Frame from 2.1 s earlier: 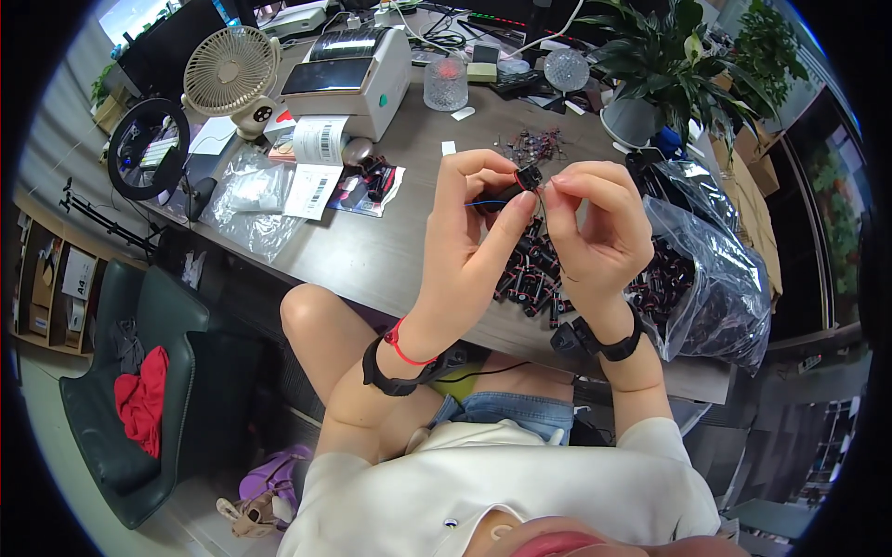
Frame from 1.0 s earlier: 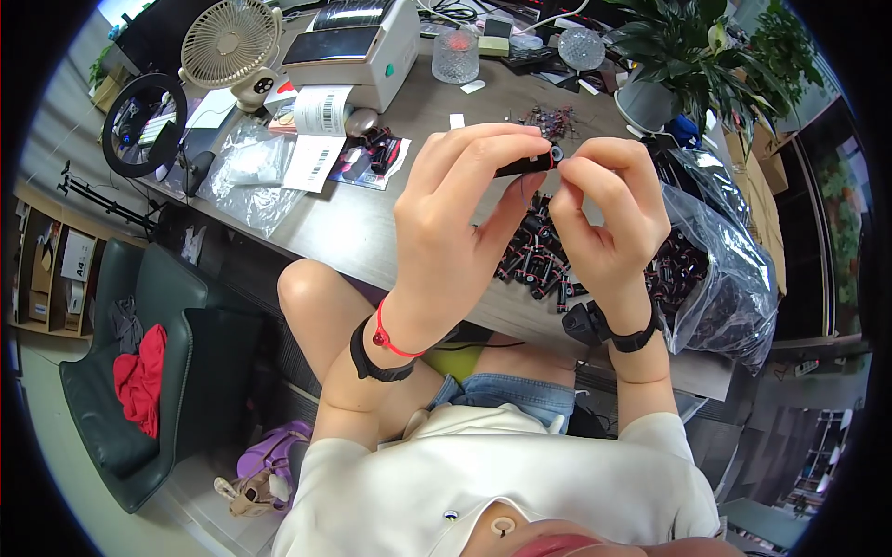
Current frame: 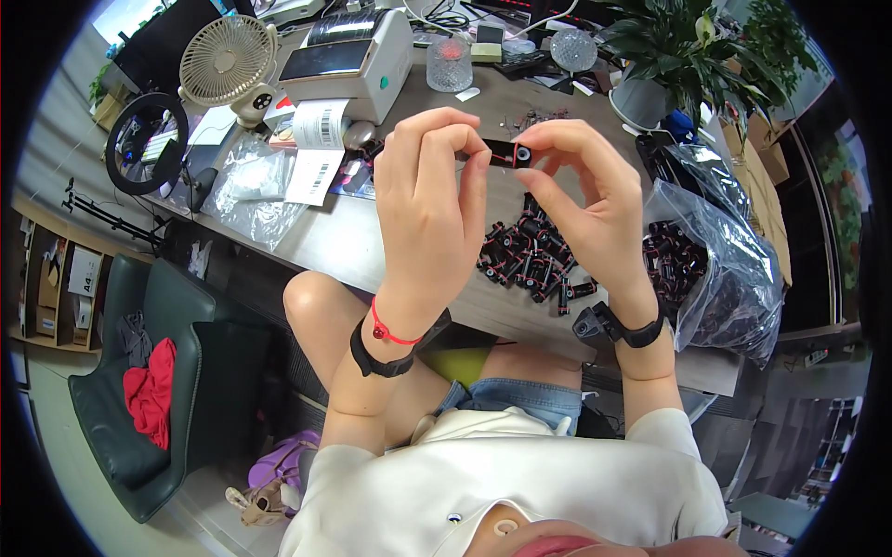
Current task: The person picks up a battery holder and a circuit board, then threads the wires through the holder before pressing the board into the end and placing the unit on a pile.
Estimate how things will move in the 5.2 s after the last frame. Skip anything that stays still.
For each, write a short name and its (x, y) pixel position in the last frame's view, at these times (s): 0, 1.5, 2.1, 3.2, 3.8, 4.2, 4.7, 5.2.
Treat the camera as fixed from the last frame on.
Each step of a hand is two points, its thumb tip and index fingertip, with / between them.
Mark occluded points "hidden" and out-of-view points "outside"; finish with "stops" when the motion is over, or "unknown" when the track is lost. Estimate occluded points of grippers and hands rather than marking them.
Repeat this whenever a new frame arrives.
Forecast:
black battery holder with red rings: (498, 153) (569, 192) (553, 193) (530, 185) (538, 201) (526, 184) (504, 167) (502, 173)
small circuit board with thin wires: hidden (607, 170) (586, 170) (572, 174) (574, 197) (560, 186) (543, 174) (533, 172)
left hand: (475, 162)/(476, 149) (550, 194)/(561, 185) (541, 190)/(551, 177) (524, 203)/(527, 185) (532, 215)/(534, 198) (524, 201)/(531, 176) (512, 185)/(503, 179) (497, 180)/(481, 173)
right hand: (530, 175)/(528, 141) (650, 159)/(633, 144) (600, 167)/(618, 156) (582, 171)/(613, 156) (574, 201)/(611, 111) (553, 201)/(572, 116) (561, 178)/(568, 155) (550, 177)/(559, 170)

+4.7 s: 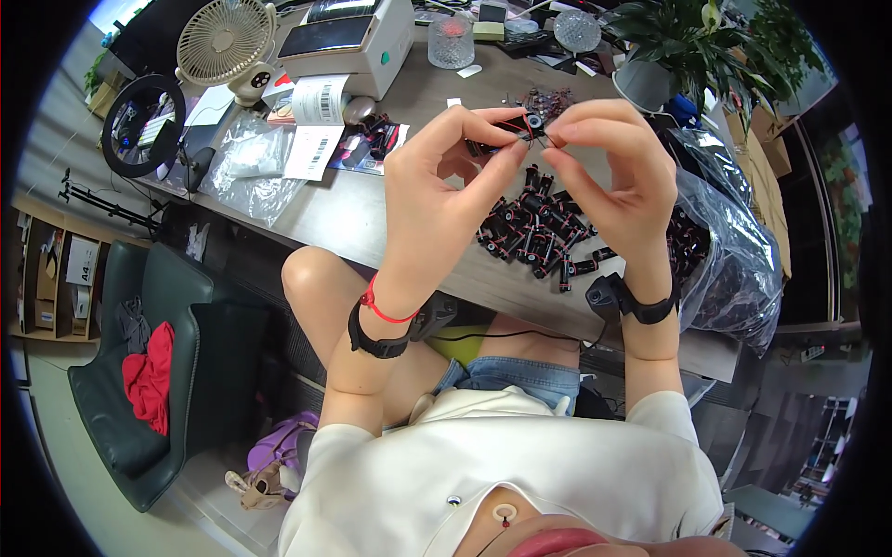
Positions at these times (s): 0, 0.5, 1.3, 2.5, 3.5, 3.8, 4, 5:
black battery holder with red rings: (506, 135) (504, 141) (505, 142) (476, 118) (553, 120) (552, 118) (550, 115) (509, 131)
small circuit board with thin wires: (546, 142) (536, 140) (531, 159) hidden hidden hidden hidden (582, 138)
left hand: (514, 152)/(505, 147) (499, 148)/(483, 140) (489, 149)/(489, 144) (455, 117)/(450, 112) (479, 135)/(470, 133) (466, 127)/(453, 120) (465, 118)/(437, 80) (504, 151)/(506, 113)
right hand: (564, 147)/(572, 122) (552, 146)/(563, 138) (535, 163)/(556, 121) (503, 154)/(510, 139) (570, 141)/(600, 139) (570, 139)/(601, 133) (568, 133)/(597, 124) (583, 133)/(599, 118)

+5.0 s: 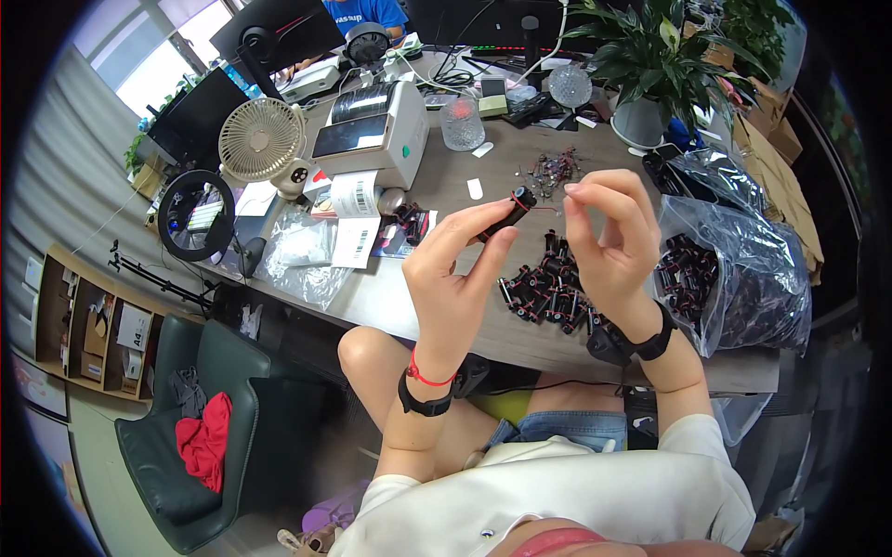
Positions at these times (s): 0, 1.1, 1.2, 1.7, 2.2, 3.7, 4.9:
black battery holder with red rings: (506, 214) (508, 231) (510, 232) (513, 242) (498, 229) (475, 226) (486, 240)
small circuit board with thin wires: (562, 209) (544, 216) (546, 216) hidden hidden (495, 238) (504, 237)
left hand: (506, 232)/(501, 201) (501, 254)/(508, 228) (501, 254)/(508, 229) (500, 263)/(501, 244) (496, 242)/(491, 233) (453, 209)/(443, 203) (465, 215)/(453, 209)
right hand: (565, 203)/(569, 189) (559, 231)/(546, 210) (557, 228)/(545, 210) (552, 248)/(538, 222) (534, 243)/(519, 214) (504, 246)/(505, 238) (511, 239)/(511, 236)

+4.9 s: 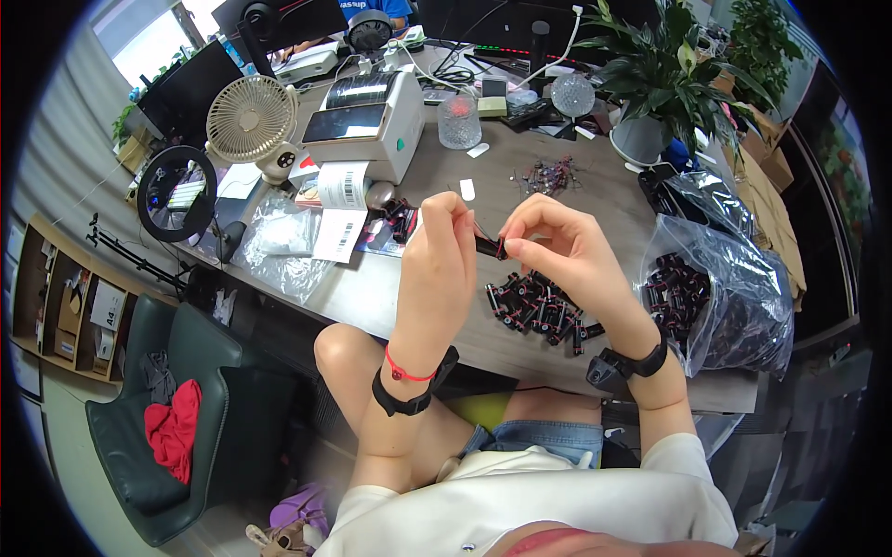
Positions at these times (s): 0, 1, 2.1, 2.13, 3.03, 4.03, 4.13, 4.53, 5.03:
small circuit board with thin wires: (505, 244) (531, 234) (539, 249) (540, 248) (538, 249) (534, 253) (537, 249) (536, 254) (533, 244)
left hand: (465, 217)/(454, 209) (528, 261)/(494, 184) (533, 272)/(478, 188) (534, 270)/(476, 184) (526, 272)/(453, 162) (531, 273)/(461, 157) (529, 274)/(457, 158) (529, 270)/(447, 150) (525, 265)/(451, 163)
right hand: (512, 247)/(512, 244) (541, 225)/(532, 221) (543, 249)/(541, 246) (543, 248)/(541, 244) (542, 251)/(534, 242) (539, 256)/(533, 245) (544, 252)/(538, 241) (536, 257)/(534, 247) (543, 240)/(543, 235)

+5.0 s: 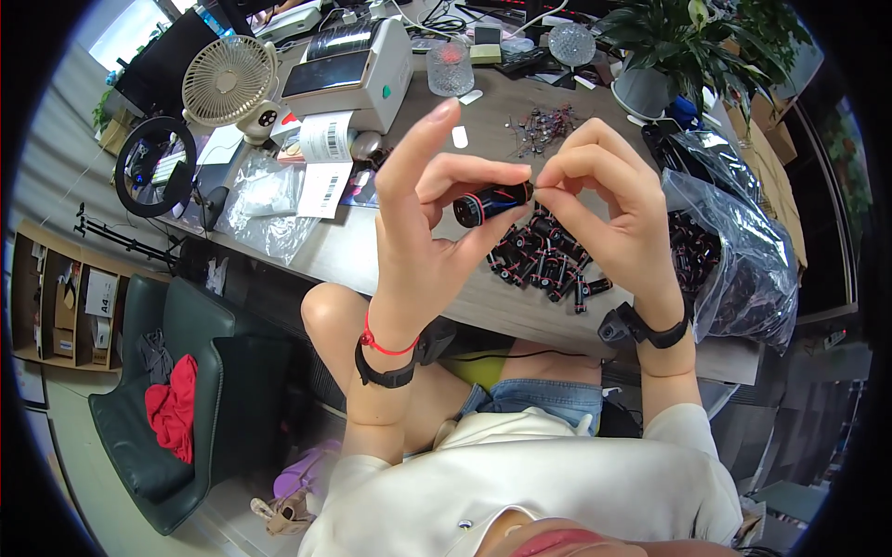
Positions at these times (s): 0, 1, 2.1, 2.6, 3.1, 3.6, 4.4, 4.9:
black battery holder with red rings: (491, 203) (495, 204) (500, 222) (507, 223) (511, 235) (511, 234) (518, 231) (511, 258)
small circuit board with thin wires: (535, 191) (534, 188) (545, 211) (548, 199) (553, 209) (554, 212) (553, 224) (552, 232)
left hand: (526, 215)/(437, 93) (524, 214)/(427, 122) (538, 235)/(425, 133) (538, 226)/(440, 152) (540, 233)/(444, 162) (545, 235)/(437, 159) (542, 225)/(424, 143) (524, 241)/(405, 166)
right hand: (547, 187)/(547, 180) (542, 194)/(539, 183) (556, 219)/(554, 203) (554, 213)/(554, 197) (559, 218)/(559, 202) (561, 222)/(559, 207) (565, 199)/(568, 195) (557, 238)/(537, 215)

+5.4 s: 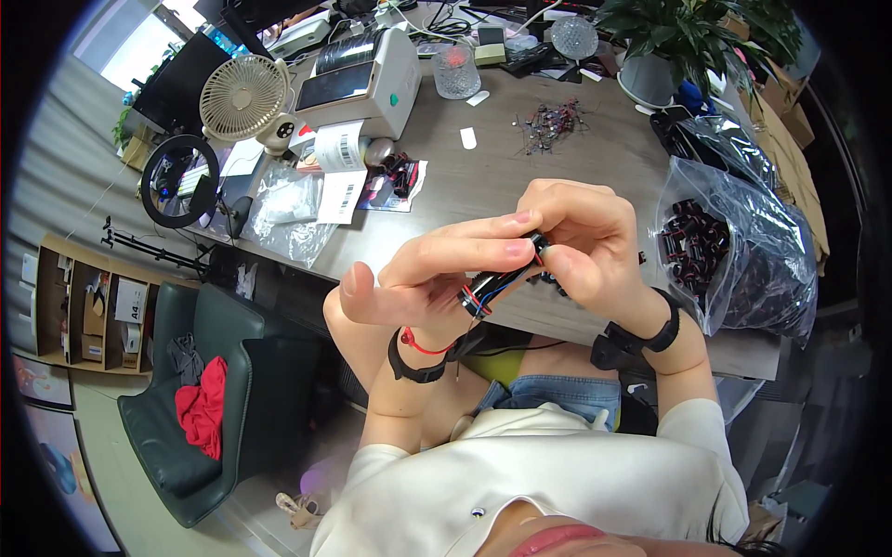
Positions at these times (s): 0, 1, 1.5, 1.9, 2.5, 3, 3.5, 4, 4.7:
black battery holder with red rings: (502, 276) (502, 261) (504, 261) (501, 258) (502, 253) (507, 182) (512, 201) (506, 199) hidden
small circuit board with thin wires: (542, 246) (544, 240) (544, 237) (542, 239) (542, 232) (533, 164) (536, 176) (528, 175) hidden
left hand: (479, 265)/(480, 205) (529, 251)/(339, 218) (532, 252)/(352, 210) (533, 252)/(340, 204) (533, 248)/(355, 196) (515, 189)/(506, 153) (515, 199)/(506, 162) (518, 204)/(463, 143) (485, 176)/(490, 131)
right hand: (534, 253)/(513, 229) (539, 251)/(530, 235) (541, 245)/(536, 233) (541, 247)/(530, 234) (539, 238)/(544, 231) (539, 179)/(538, 182) (537, 189)/(549, 193) (537, 190)/(533, 190) (487, 158)/(483, 179)

